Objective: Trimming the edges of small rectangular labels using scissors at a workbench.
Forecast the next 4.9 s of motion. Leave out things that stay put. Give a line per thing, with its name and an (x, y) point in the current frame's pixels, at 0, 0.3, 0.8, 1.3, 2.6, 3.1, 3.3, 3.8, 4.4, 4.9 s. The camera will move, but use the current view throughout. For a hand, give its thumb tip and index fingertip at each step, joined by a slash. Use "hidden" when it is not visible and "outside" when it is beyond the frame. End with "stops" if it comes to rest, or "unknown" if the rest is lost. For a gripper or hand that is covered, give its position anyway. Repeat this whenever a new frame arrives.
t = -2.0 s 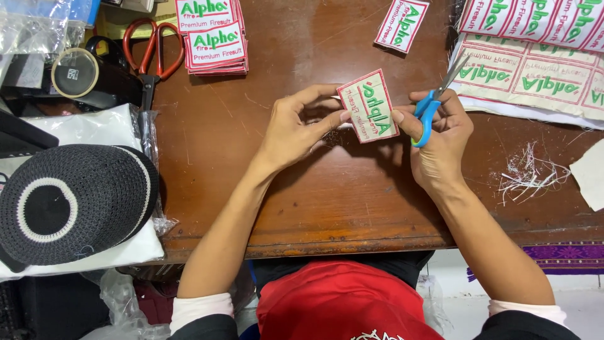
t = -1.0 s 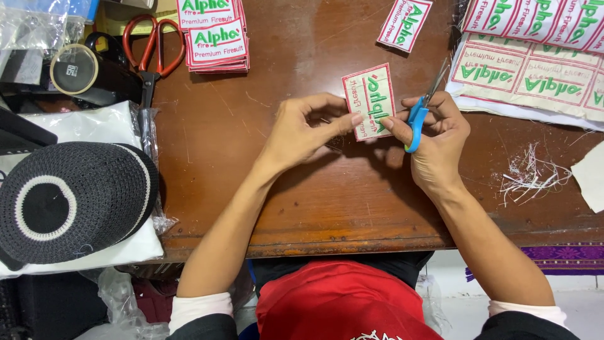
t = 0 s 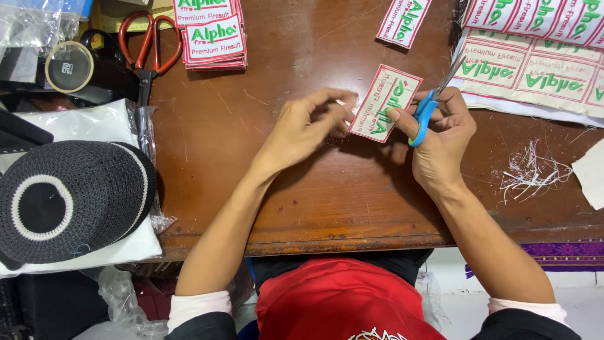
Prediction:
small red-bordered Alpha fabric label: (385, 104) (379, 96) (361, 140) (365, 134) (374, 137) (376, 131) (376, 131) (365, 113) (372, 110) (367, 109)
blue-handled scissors: (429, 104) (433, 100) (401, 119) (405, 117) (406, 117) (415, 111) (414, 111) (399, 144) (374, 138) (402, 127)
left hand: (347, 109)/(353, 99) (346, 107)/(353, 95) (351, 116)/(361, 103) (359, 119)/(360, 113) (360, 118)/(359, 113) (355, 122)/(353, 114) (359, 121)/(357, 114) (343, 98)/(342, 97) (349, 104)/(348, 100) (347, 100)/(347, 98)
right hand: (393, 106)/(420, 97) (394, 101)/(428, 89) (369, 126)/(396, 105) (371, 122)/(396, 103) (377, 117)/(401, 101) (382, 111)/(408, 97) (380, 112)/(408, 97) (387, 177)/(384, 160) (359, 160)/(366, 157) (367, 140)/(386, 128)

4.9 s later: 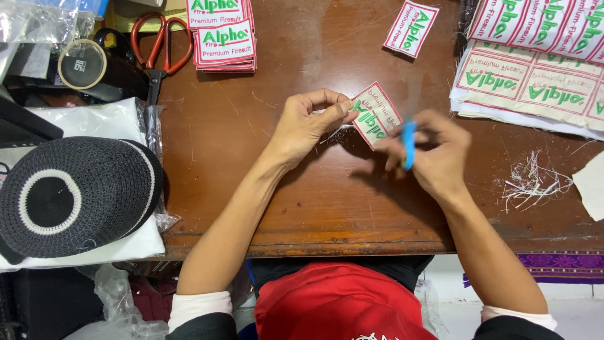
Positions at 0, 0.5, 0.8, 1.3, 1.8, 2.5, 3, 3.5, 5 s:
small red-bordered Alpha fabric label: (375, 115) (383, 118) (381, 118) (372, 132) (367, 139) (369, 135) (350, 129) (352, 132) (366, 120)
blue-handled scissors: (409, 134) (434, 112) (433, 111) (420, 114) (415, 118) (416, 117) (403, 144) (387, 148) (384, 146)
left hand: (356, 106)/(355, 104) (346, 131)/(345, 126) (325, 139)/(330, 122) (363, 123)/(363, 105) (359, 101)/(360, 108) (355, 120)/(355, 93) (352, 116)/(354, 93) (354, 117)/(361, 93) (364, 114)/(360, 89)
right hand: (374, 146)/(393, 134) (396, 115)/(429, 104) (394, 115)/(427, 104) (386, 126)/(407, 114) (377, 138)/(399, 122) (378, 132)/(402, 118) (391, 170)/(392, 156) (386, 175)/(376, 170) (380, 170)/(364, 158)

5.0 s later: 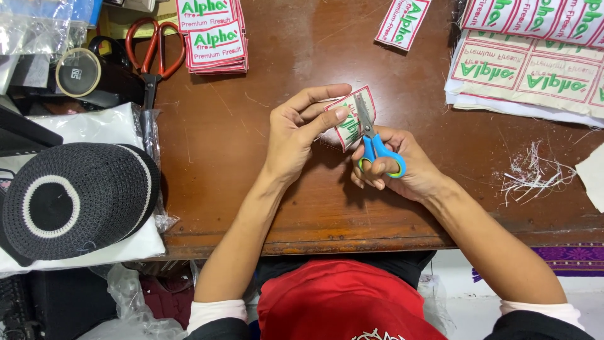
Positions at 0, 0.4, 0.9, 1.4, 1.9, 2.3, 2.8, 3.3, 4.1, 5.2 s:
small red-bordered Alpha fabric label: (352, 117) (349, 120) (363, 136) (365, 135) (366, 135) (365, 130) (360, 122) (359, 119) (368, 128) (338, 129)
blue-handled scissors: (372, 143) (385, 138) (417, 111) (407, 122) (409, 119) (413, 116) (378, 153) (377, 147) (413, 112) (375, 150)
left hand: (349, 111)/(345, 86) (348, 111)/(341, 86) (363, 126)/(356, 108) (362, 123)/(364, 119) (357, 121)/(358, 115) (355, 125)/(352, 117) (347, 114)/(347, 107) (347, 113)/(346, 106) (348, 123)/(350, 119) (343, 117)/(339, 86)
right hand: (368, 168)/(354, 156) (359, 160)/(368, 144) (382, 119)/(403, 108) (374, 129)/(396, 117) (380, 125)/(402, 113) (378, 122)/(404, 109) (369, 180)/(374, 175) (365, 171)/(373, 168) (380, 127)/(407, 114) (365, 177)/(370, 171)

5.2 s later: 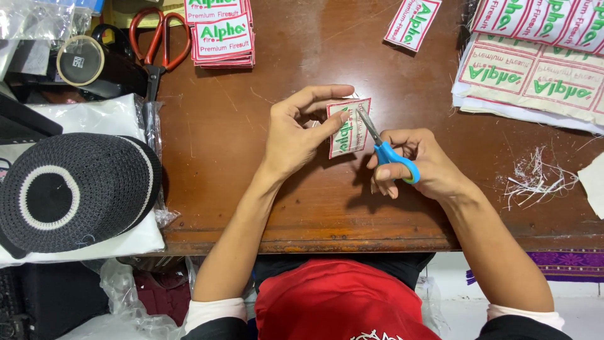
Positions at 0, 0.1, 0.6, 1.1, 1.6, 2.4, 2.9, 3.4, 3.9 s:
small red-bordered Alpha fabric label: (348, 127) (348, 128) (348, 127) (354, 124) (359, 139) (372, 128) (377, 130) (362, 121) (362, 119)
blue-handled scissors: (384, 150) (384, 151) (382, 146) (378, 145) (420, 115) (409, 131) (420, 125) (414, 136) (383, 150)
left hand: (354, 115)/(351, 84) (352, 114)/(349, 83) (349, 115)/(352, 87) (355, 115)/(349, 87) (363, 125)/(363, 103) (372, 123)/(376, 121) (368, 119)/(367, 113) (355, 115)/(353, 108) (353, 112)/(350, 104)
right hand: (373, 177)/(377, 171) (372, 176)/(377, 171) (373, 169)/(371, 165) (366, 171)/(366, 159) (382, 127)/(404, 112) (381, 132)/(406, 122) (389, 127)/(416, 117) (382, 161)/(399, 140) (369, 177)/(377, 169)

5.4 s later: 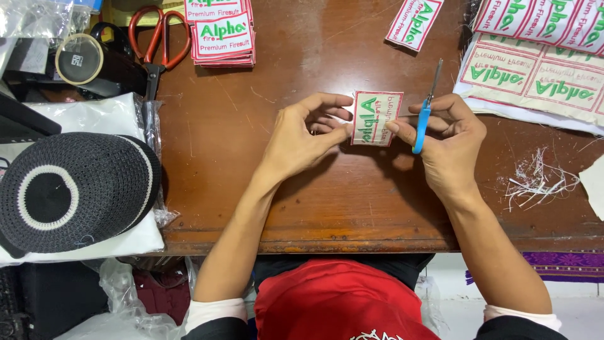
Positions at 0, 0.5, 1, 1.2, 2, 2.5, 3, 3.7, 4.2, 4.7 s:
small red-bordered Alpha fabric label: (377, 118) (366, 110) (368, 114) (367, 113) (378, 107) (373, 106) (365, 134) (374, 128) (375, 129) (370, 129)
blue-handled scissors: (425, 113) (390, 148) (380, 146) (381, 145) (379, 141) (379, 146) (422, 117) (404, 131) (416, 123) (426, 122)
left hand: (355, 131)/(350, 103) (351, 111)/(346, 91) (352, 117)/(353, 97) (352, 116)/(354, 98) (365, 118)/(359, 99) (358, 113)/(348, 90) (358, 123)/(370, 105) (373, 126)/(377, 118) (368, 118)/(367, 115) (360, 121)/(358, 113)
right hand: (390, 120)/(418, 107) (367, 173)/(380, 156) (372, 170)/(370, 164) (375, 166)/(368, 163) (372, 160)/(359, 154) (369, 168)/(364, 159) (385, 126)/(418, 109) (381, 132)/(407, 117) (388, 125)/(417, 112) (392, 130)/(418, 109)

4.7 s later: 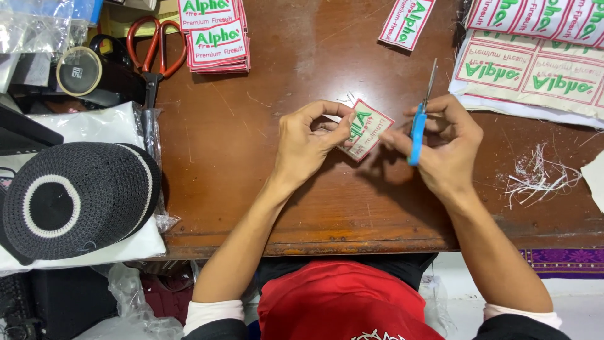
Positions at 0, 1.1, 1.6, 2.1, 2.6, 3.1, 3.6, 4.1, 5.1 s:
small red-bordered Alpha fabric label: (364, 129) (364, 121) (362, 118) (377, 117) (372, 124) (369, 125) (373, 122) (375, 119) (381, 114)
blue-handled scissors: (420, 121) (381, 148) (395, 139) (423, 113) (419, 115) (418, 116) (423, 113) (424, 114) (432, 116)
left hand: (354, 122)/(353, 114) (347, 116)/(346, 106) (345, 114)/(343, 106) (335, 113)/(336, 117) (357, 127)/(358, 105) (339, 113)/(350, 110) (336, 98)/(351, 108) (332, 96)/(343, 102) (353, 114)/(348, 109)
right hand: (386, 130)/(413, 109) (368, 173)/(375, 168) (365, 164)/(377, 148) (389, 119)/(422, 109) (384, 123)/(413, 109) (383, 124)/(413, 108) (388, 120)/(419, 106) (389, 118)/(421, 107) (396, 115)/(428, 104)

